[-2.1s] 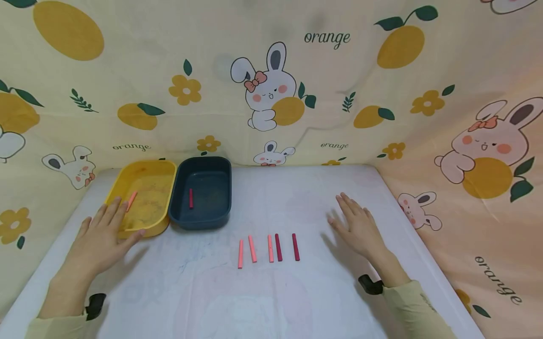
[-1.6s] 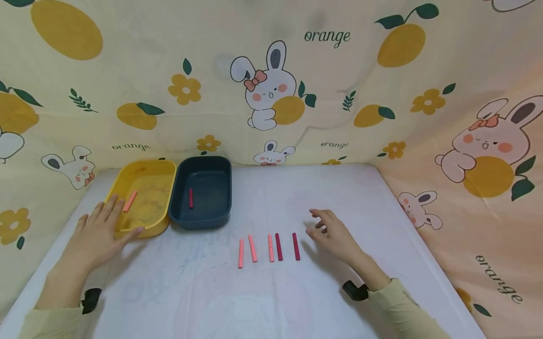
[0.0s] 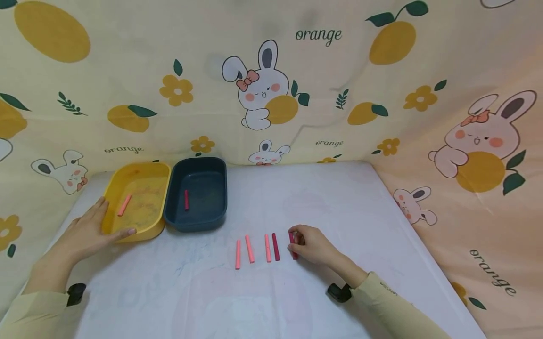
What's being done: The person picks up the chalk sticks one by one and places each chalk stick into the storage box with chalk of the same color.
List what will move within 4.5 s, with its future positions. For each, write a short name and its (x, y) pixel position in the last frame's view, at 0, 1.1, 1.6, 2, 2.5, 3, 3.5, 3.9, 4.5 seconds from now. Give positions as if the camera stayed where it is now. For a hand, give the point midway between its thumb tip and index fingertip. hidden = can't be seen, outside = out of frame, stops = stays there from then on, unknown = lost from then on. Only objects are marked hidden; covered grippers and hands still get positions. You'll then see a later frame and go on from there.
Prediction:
dark red chalk stick: (293, 245) (280, 217) (250, 199) (223, 194) (202, 197) (202, 201) (201, 201) (202, 200) (197, 201)
right hand: (294, 239) (283, 209) (255, 190) (230, 183) (210, 186) (208, 188) stops

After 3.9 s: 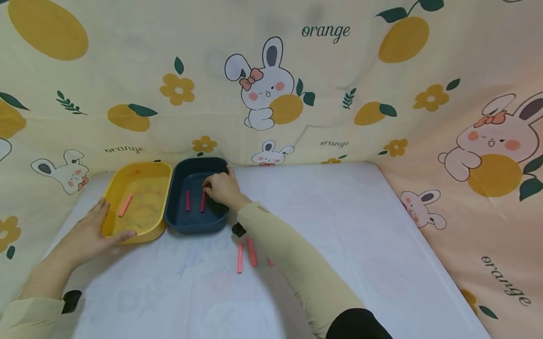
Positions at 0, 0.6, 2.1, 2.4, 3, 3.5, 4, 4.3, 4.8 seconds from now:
right hand: (209, 189) (209, 192) (260, 194) (279, 210) (285, 239) (280, 244) stops

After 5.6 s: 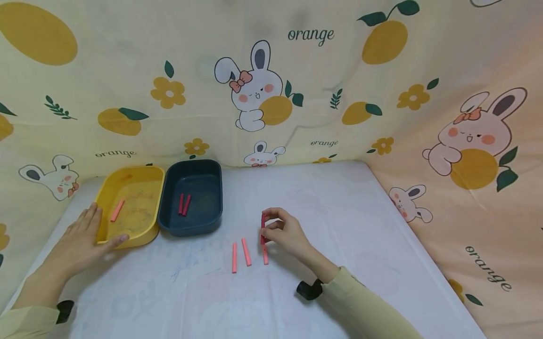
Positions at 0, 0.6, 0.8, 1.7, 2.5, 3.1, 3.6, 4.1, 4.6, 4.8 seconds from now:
dark red chalk stick: (263, 229) (228, 206) (213, 202) (191, 201) (192, 206) stops
right hand: (267, 222) (234, 198) (220, 192) (199, 190) (201, 197) (200, 195) (198, 193) (196, 185) (222, 190) (236, 200)

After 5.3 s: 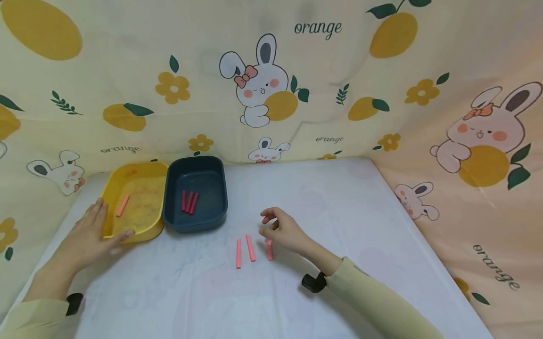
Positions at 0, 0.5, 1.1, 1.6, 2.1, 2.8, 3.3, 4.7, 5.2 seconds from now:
pink chalk stick: (270, 249) (268, 246) (269, 246) (269, 246) (271, 245) (259, 233) (230, 214) (136, 206) (133, 209)
right hand: (265, 223) (270, 237) (270, 241) (269, 242) (272, 240) (263, 226) (236, 204) (139, 195) (132, 198)

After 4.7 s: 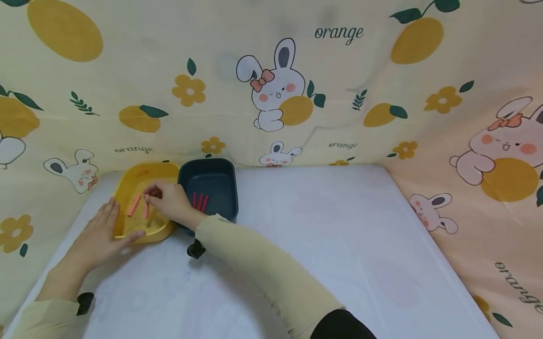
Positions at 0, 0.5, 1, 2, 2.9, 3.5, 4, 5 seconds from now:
left hand: (135, 216) (135, 216) (135, 217) (135, 216) (135, 215) (136, 216) (136, 212) (247, 252)
right hand: (150, 196) (144, 199) (151, 195) (153, 196) (189, 182) (234, 186) stops

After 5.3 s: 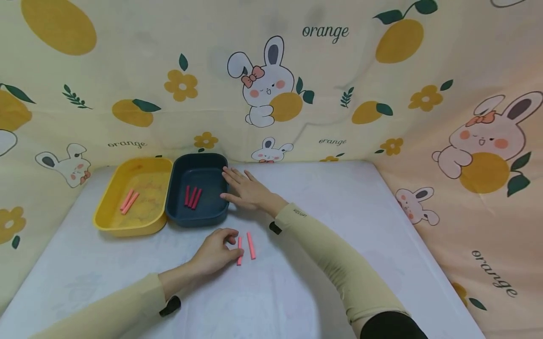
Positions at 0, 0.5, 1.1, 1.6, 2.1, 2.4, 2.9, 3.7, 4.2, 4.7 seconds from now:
pink chalk stick: (239, 250) (240, 251) (236, 251) (226, 251) (177, 224) (144, 201) (133, 190) (144, 196) stops
left hand: (246, 243) (249, 246) (245, 244) (235, 240) (184, 213) (153, 191) (139, 181) (150, 196) stops

